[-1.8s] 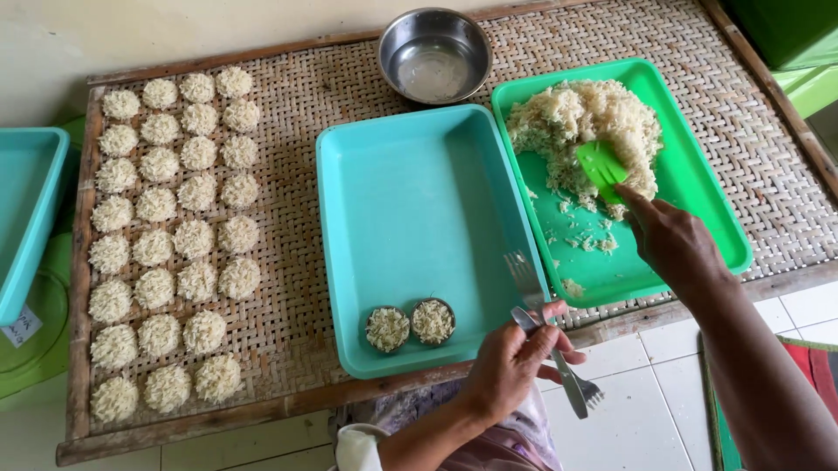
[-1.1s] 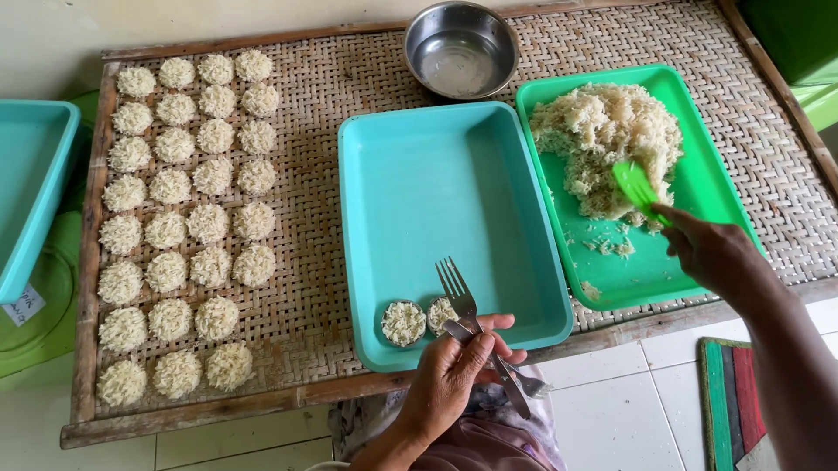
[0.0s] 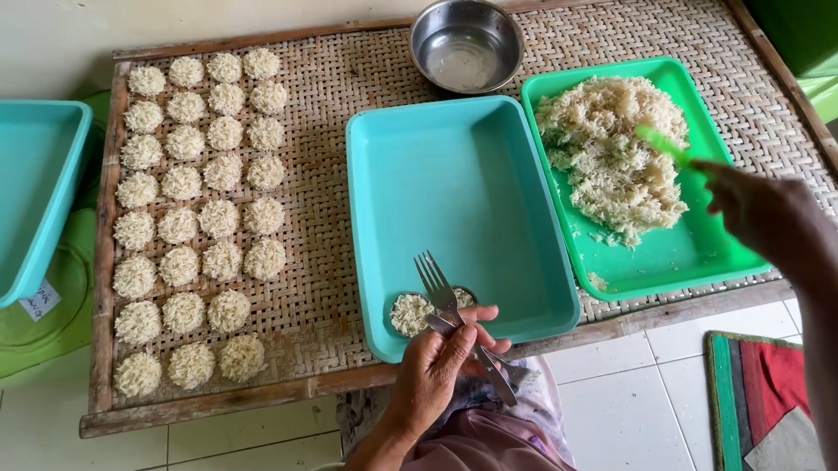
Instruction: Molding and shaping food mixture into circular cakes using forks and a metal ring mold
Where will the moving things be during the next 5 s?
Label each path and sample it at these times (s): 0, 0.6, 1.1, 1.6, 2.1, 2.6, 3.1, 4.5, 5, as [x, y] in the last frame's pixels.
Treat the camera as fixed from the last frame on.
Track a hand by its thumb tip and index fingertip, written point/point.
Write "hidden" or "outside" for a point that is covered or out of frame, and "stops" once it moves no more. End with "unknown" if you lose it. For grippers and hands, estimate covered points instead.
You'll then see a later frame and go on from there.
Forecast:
green plastic spatula: [674, 152] [644, 234] [688, 180] [695, 175] [722, 100] [835, 107] [733, 105] [622, 244] [626, 235]
metal fork: [460, 326] [441, 325] [415, 265] [496, 205] [683, 249] [655, 183] [627, 173] [543, 207] [477, 226]
metal fork: [482, 352] [458, 346] [461, 282] [544, 245] [687, 195] [725, 190] [630, 189] [538, 223] [481, 245]
left hand: [471, 331]/[492, 312] [449, 326]/[471, 333] [440, 276]/[462, 275] [532, 229]/[543, 224] [686, 248]/[704, 233] [637, 262]/[644, 209] [596, 230]/[614, 203] [515, 248]/[525, 225] [460, 276]/[465, 250]
right hand: [724, 194]/[697, 164] [691, 265]/[671, 232] [723, 213]/[718, 183] [720, 224]/[727, 194] [709, 196]/[691, 192] [793, 147]/[769, 159] [689, 151]/[675, 151] [643, 268]/[634, 243] [660, 258]/[642, 237]

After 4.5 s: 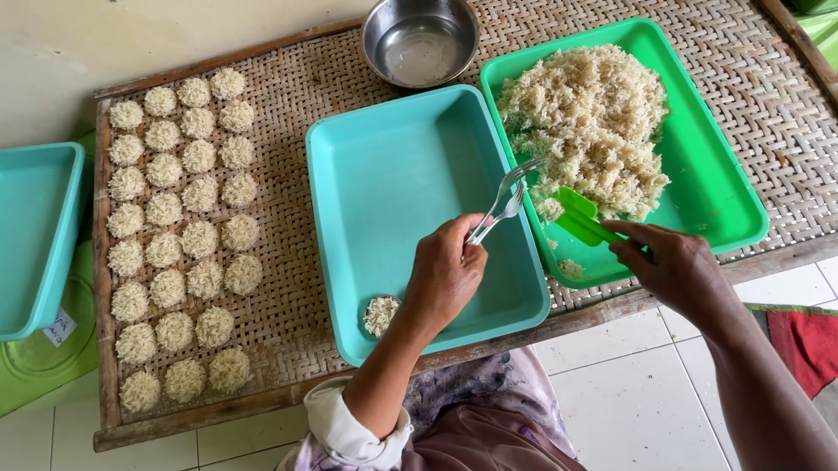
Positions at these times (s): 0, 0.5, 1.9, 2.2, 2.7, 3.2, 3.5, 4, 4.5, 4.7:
green plastic spatula: [596, 228] [599, 218] [414, 321] [419, 326] [619, 183] [602, 196] [602, 196] [612, 225] [453, 309] [442, 309]
metal fork: [498, 203] [434, 230] [333, 356] [340, 354] [434, 267] [531, 184] [532, 185] [501, 203] [363, 326] [371, 330]
metal fork: [495, 220] [439, 249] [333, 366] [342, 366] [437, 278] [527, 194] [530, 192] [504, 223] [368, 337] [375, 340]
left hand: [474, 248]/[483, 223] [420, 281]/[426, 255] [318, 402]/[317, 372] [324, 405]/[325, 378] [421, 310]/[423, 289] [512, 217]/[509, 202] [513, 218]/[512, 200] [479, 251]/[490, 232] [354, 368]/[354, 342] [361, 369]/[363, 346]
right hand: [619, 251]/[608, 225] [637, 238]/[618, 217] [472, 343]/[442, 319] [474, 343]/[447, 321] [649, 207]/[641, 183] [626, 220]/[617, 195] [633, 222]/[622, 199] [658, 256]/[642, 225] [511, 327]/[483, 306] [504, 333]/[481, 310]

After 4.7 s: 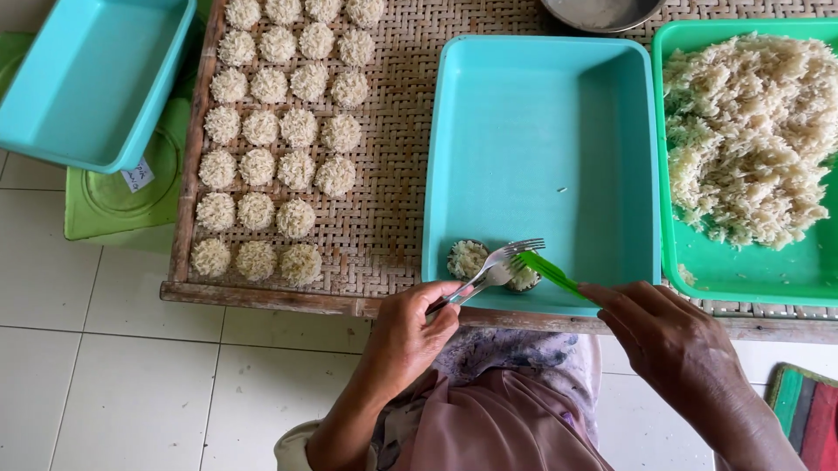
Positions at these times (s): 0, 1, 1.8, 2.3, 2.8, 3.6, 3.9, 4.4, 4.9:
green plastic spatula: [558, 277] [765, 231] [780, 255] [612, 298] [582, 284] [759, 228] stops
metal fork: [479, 275] [662, 218] [720, 211] [506, 286] [497, 277] [493, 267] [497, 257] stops
metal fork: [481, 285] [649, 231] [708, 221] [508, 295] [498, 285] [497, 271] [497, 264] stops
stainless steel bowl: [602, 10] [602, 10] [602, 10] [602, 10] [602, 10] [602, 10] outside outside outside
left hand: [460, 309]/[466, 287] [613, 271]/[624, 237] [667, 250]/[678, 223] [472, 325]/[482, 298] [468, 314]/[474, 289] [471, 300]/[477, 278] [468, 294]/[478, 270] [464, 283]/[474, 269] [461, 288]/[473, 269]
right hand: [608, 321]/[591, 291] [788, 267]/[794, 244] [806, 298]/[803, 268] [648, 336]/[636, 307] [632, 333]/[617, 305] [696, 90]/[693, 57] [615, 31]/[614, 14] outside/[618, 0] [561, 42]/[563, 15]

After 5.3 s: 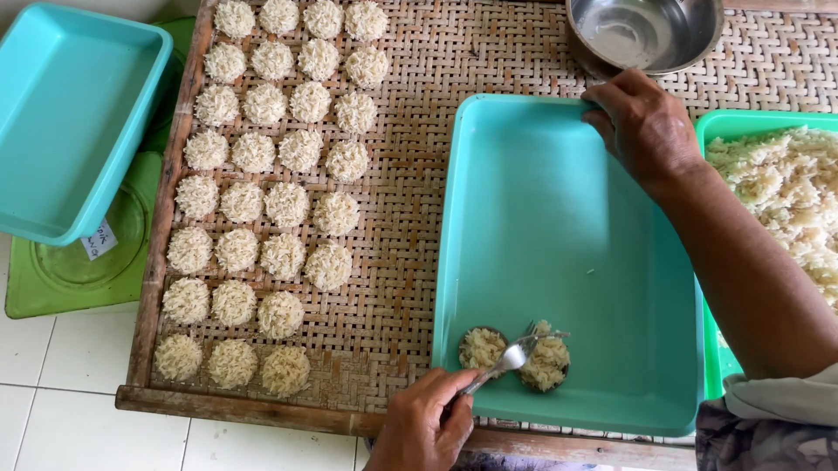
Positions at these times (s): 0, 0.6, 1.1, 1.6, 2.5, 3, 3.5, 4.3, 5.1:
metal fork: [503, 358] [493, 330] [532, 352] [554, 288] [553, 282] [523, 344] [483, 352] [496, 382] [497, 384]
metal fork: [504, 365] [493, 339] [544, 374] [738, 310] [711, 320] [730, 365] [668, 372] [672, 418] [663, 394]
left hand: [467, 402]/[481, 373] [465, 381]/[474, 349] [508, 418]/[522, 382] [530, 309]/[525, 284] [537, 299]/[537, 277] [499, 364]/[507, 338] [456, 378]/[461, 355] [460, 409]/[469, 386] [465, 412]/[472, 387]
right hand: [590, 114]/[593, 94] [591, 258]/[574, 255] [541, 406]/[523, 388] [727, 301]/[721, 299] [720, 314]/[707, 311] [749, 374]/[735, 356] [678, 376]/[665, 363] [667, 422]/[658, 405] [670, 397]/[659, 386]

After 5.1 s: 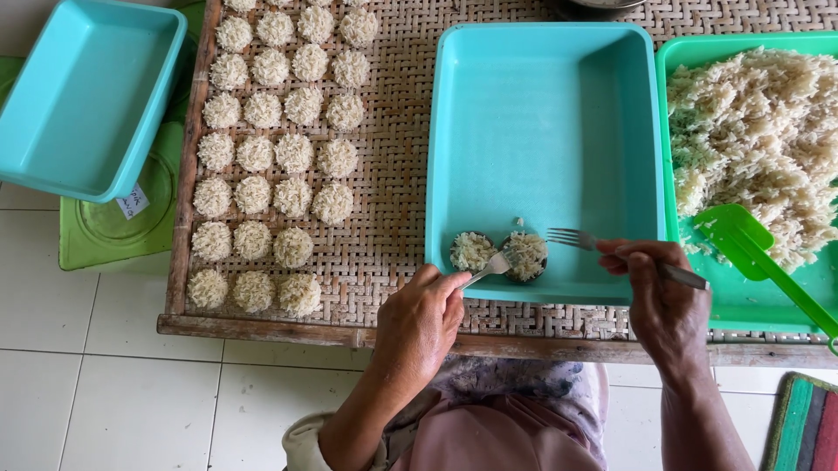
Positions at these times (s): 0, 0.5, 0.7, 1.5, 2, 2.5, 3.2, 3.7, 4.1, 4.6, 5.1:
metal fork: [482, 272] [488, 275] [488, 273] [466, 250] [471, 263] [475, 266] [481, 269] [482, 268] [485, 263] [486, 263] [474, 266]
metal fork: [626, 256] [611, 278] [610, 278] [600, 223] [593, 249] [591, 251] [604, 258] [603, 252] [615, 258] [602, 255] [592, 257]
left hand: [455, 298]/[460, 277] [466, 297]/[469, 278] [462, 295]/[468, 276] [444, 278]/[447, 256] [444, 292]/[452, 270] [449, 294]/[454, 273] [456, 296]/[459, 275] [455, 294]/[462, 274] [462, 285]/[468, 267] [460, 285]/[467, 266] [447, 291]/[454, 270]
right hand: [631, 256]/[623, 252] [612, 283]/[606, 274] [616, 284]/[610, 276] [609, 221]/[601, 221] [603, 250]/[595, 249] [594, 256]/[588, 251] [612, 261]/[603, 259] [614, 251]/[608, 251] [621, 263]/[614, 258] [604, 257]/[598, 255] [595, 262]/[590, 257]

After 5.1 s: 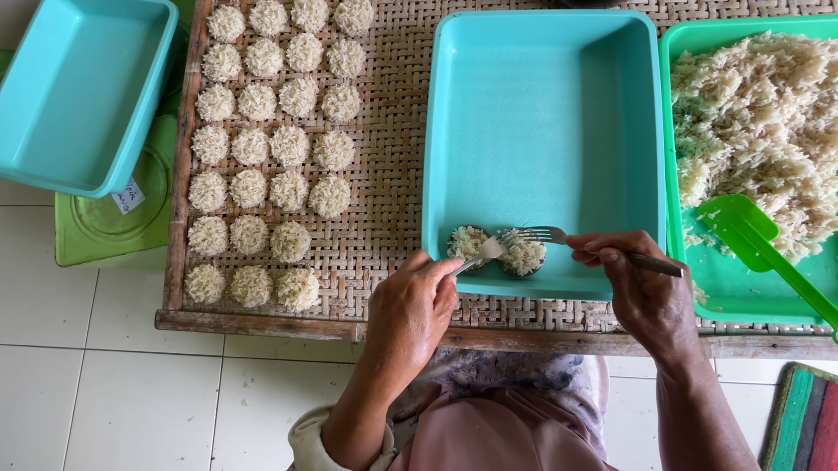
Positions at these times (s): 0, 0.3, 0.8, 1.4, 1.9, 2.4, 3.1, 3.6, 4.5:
metal fork: [475, 259] [471, 265] [469, 269] [478, 275] [473, 279] [473, 276] [471, 278] [476, 283] [462, 283]
metal fork: [597, 249] [586, 251] [579, 249] [623, 269] [587, 267] [590, 269] [594, 272] [577, 272] [587, 264]
left hand: [448, 284]/[456, 263] [448, 288]/[455, 269] [444, 295]/[451, 272] [452, 294]/[459, 276] [446, 304]/[451, 284] [448, 298]/[453, 281] [448, 300]/[454, 281] [449, 304]/[458, 284] [437, 309]/[440, 288]
right hand: [599, 254]/[594, 249] [586, 260]/[583, 255] [577, 255]/[574, 254] [631, 276]/[621, 272] [586, 276]/[581, 272] [588, 275]/[585, 275] [592, 278]/[590, 276] [569, 279]/[572, 277] [587, 269]/[585, 266]

